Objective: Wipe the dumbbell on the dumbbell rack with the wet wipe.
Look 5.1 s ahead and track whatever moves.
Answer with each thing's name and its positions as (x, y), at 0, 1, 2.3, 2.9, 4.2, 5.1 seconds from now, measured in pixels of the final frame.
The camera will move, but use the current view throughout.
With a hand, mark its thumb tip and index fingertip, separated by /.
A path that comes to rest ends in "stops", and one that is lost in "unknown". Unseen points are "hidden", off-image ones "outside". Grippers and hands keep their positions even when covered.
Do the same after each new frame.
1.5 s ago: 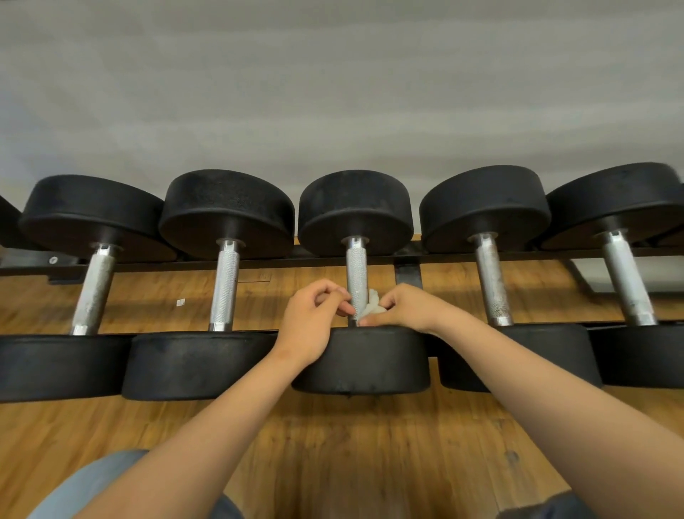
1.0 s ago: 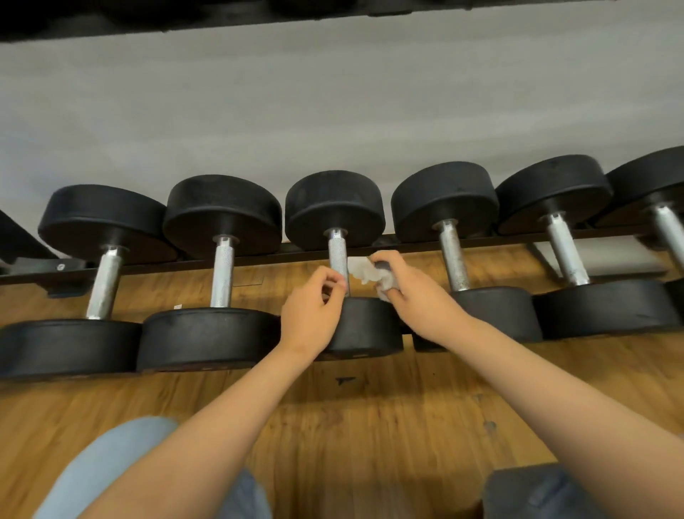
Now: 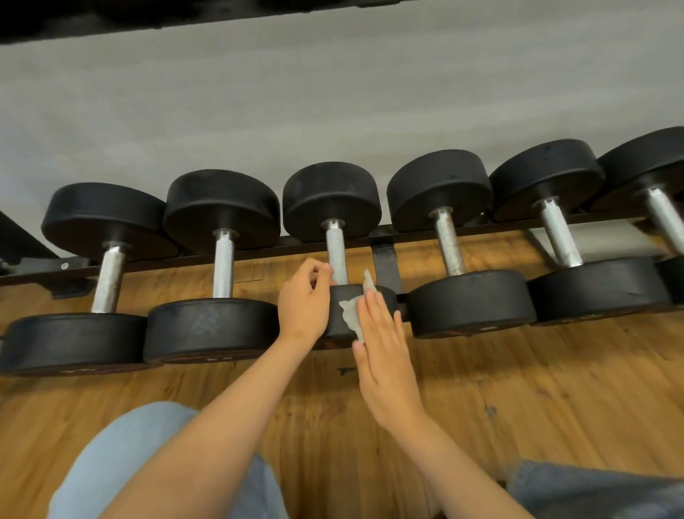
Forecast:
white wet wipe: (356, 309) (394, 316) (391, 317) (399, 328) (342, 298) (340, 293)
left hand: (326, 266)/(333, 273) (345, 278)/(343, 282) (344, 278)/(343, 283) (342, 278)/(343, 283) (359, 312)/(336, 261) (354, 339)/(356, 295)
right hand: (357, 333)/(358, 293) (394, 318)/(398, 293) (345, 348)/(394, 284) (360, 352)/(381, 309) (336, 322)/(339, 256) (366, 273)/(350, 266)

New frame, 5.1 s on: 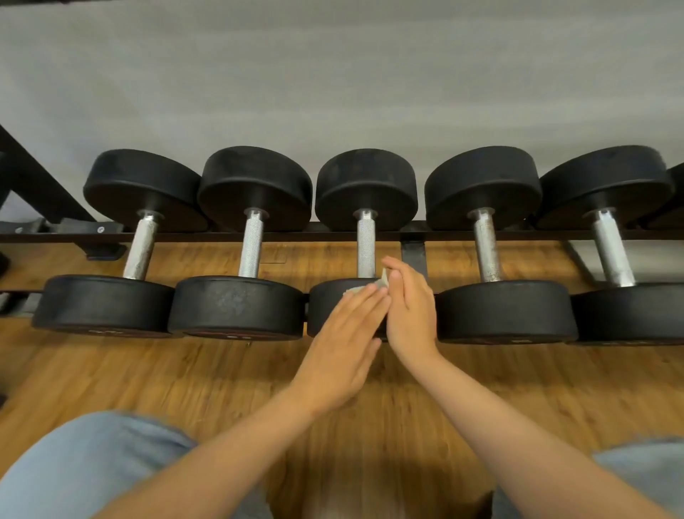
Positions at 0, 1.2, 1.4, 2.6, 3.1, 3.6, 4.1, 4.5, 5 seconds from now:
white wet wipe: (369, 287) (310, 290) (309, 287) (457, 301) (523, 293) (534, 280) (567, 309) (571, 306) (571, 293)
left hand: (379, 336)/(385, 290) (372, 356)/(311, 293) (373, 349)/(309, 289) (455, 299)/(456, 292) (490, 278)/(492, 259) (484, 271)/(494, 281) (492, 267)/(492, 271) stops
right hand: (398, 269)/(381, 259) (398, 273)/(380, 260) (397, 273)/(378, 260) (454, 300)/(450, 285) (533, 310)/(528, 277) (523, 297)/(543, 262) (530, 344)/(572, 299) (520, 362)/(579, 295) (529, 340)/(566, 285)

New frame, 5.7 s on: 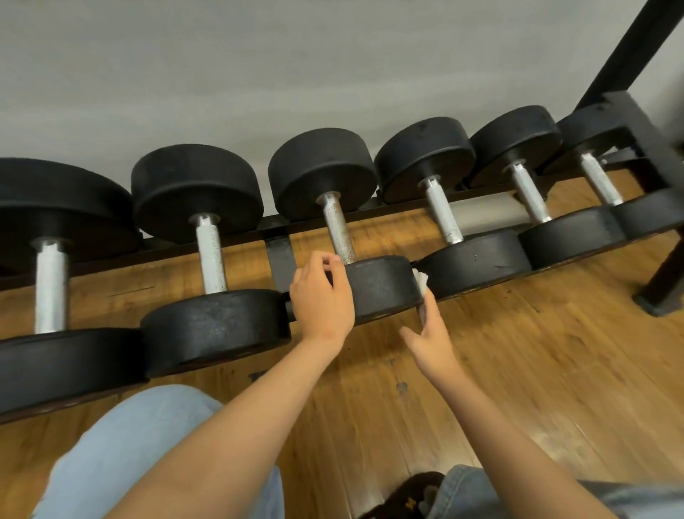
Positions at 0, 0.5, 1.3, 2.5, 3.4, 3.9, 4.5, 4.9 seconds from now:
white wet wipe: (420, 281) (381, 270) (351, 291) (362, 282) (324, 305) (289, 298) (319, 324) (385, 271)
left hand: (333, 256)/(340, 262) (333, 254)/(340, 262) (318, 266)/(322, 240) (371, 299)/(353, 249) (382, 336)/(310, 289) (368, 325)/(304, 286) (390, 357)/(309, 303) (398, 292)/(394, 258)
right hand: (395, 329)/(410, 275) (376, 332)/(387, 253) (380, 353)/(359, 280) (375, 286)/(361, 255) (383, 252)/(361, 260) (383, 241)/(366, 260) (387, 245)/(368, 260) (402, 243)/(381, 250)

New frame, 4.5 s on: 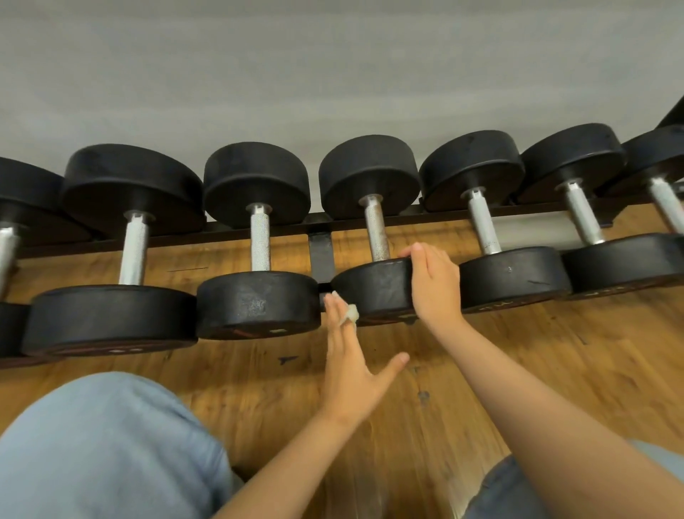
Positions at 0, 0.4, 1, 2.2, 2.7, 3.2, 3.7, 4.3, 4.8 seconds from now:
white wet wipe: (346, 311) (414, 270) (353, 210) (379, 207) (374, 207) (377, 207) (376, 208) (357, 208) (365, 207)
left hand: (409, 352)/(340, 291) (424, 290)/(425, 259) (349, 201)/(341, 198) (380, 197)/(378, 217) (375, 196)/(372, 215) (374, 195)/(372, 213) (374, 196)/(372, 218) (361, 198)/(364, 214) (371, 195)/(367, 216)
right hand: (420, 247)/(400, 260) (435, 247)/(414, 252) (427, 245)/(408, 256) (423, 244)/(402, 258) (427, 241)/(403, 261) (424, 244)/(404, 262) stops

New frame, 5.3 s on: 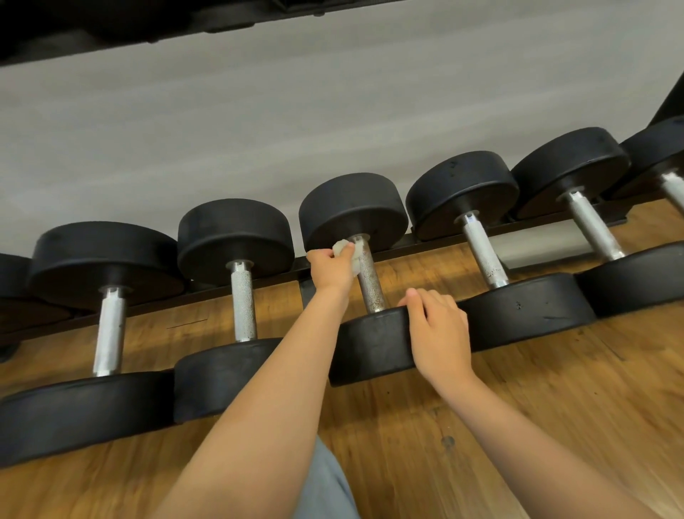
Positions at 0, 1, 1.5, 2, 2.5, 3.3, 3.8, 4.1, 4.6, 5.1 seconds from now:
white wet wipe: (346, 255) (362, 238) (356, 250) (364, 258) (362, 255) (361, 313) (371, 307) (363, 291) (353, 259) (363, 302)
left hand: (347, 246)/(333, 250) (366, 239)/(356, 248) (359, 249)/(348, 256) (369, 260)/(352, 261) (367, 257)/(355, 267) (378, 300)/(373, 305) (382, 308)/(372, 308) (373, 274)/(363, 279) (357, 241)/(352, 250) (376, 281)/(365, 287)
right hand: (413, 290)/(399, 308) (413, 291)/(397, 308) (411, 290)/(397, 309) (411, 292)/(399, 307) (410, 292)/(399, 306) (410, 292)/(397, 309) (409, 293)/(397, 309) (411, 291)/(397, 310) (411, 292)/(398, 310) (404, 289)/(397, 292)

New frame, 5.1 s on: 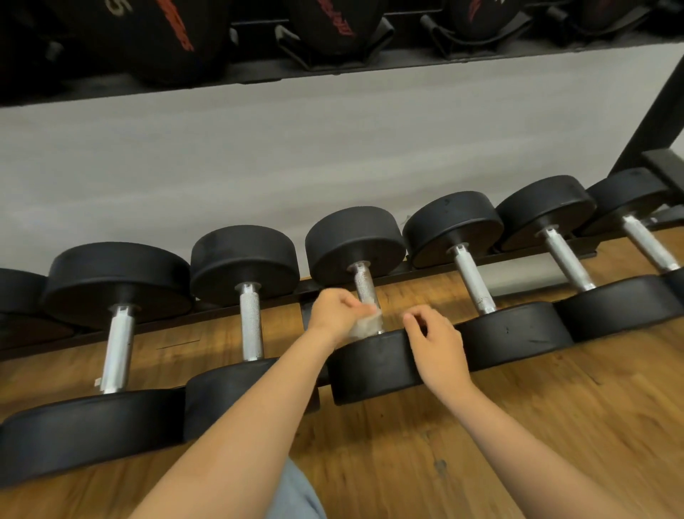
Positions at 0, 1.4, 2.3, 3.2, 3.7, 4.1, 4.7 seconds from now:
white wet wipe: (367, 324) (383, 324) (374, 280) (371, 271) (367, 274) (376, 282) (384, 319)
left hand: (379, 305)/(369, 310) (357, 298)/(368, 310) (353, 295)/(365, 313) (353, 296)/(367, 314) (354, 299)/(367, 317) (351, 297)/(367, 317) (340, 303)/(356, 309)
right hand: (406, 313)/(399, 316) (371, 333)/(377, 325) (364, 278)/(375, 273) (362, 267)/(369, 271) (359, 271)/(369, 273) (366, 282)/(376, 281) (378, 332)/(384, 319)

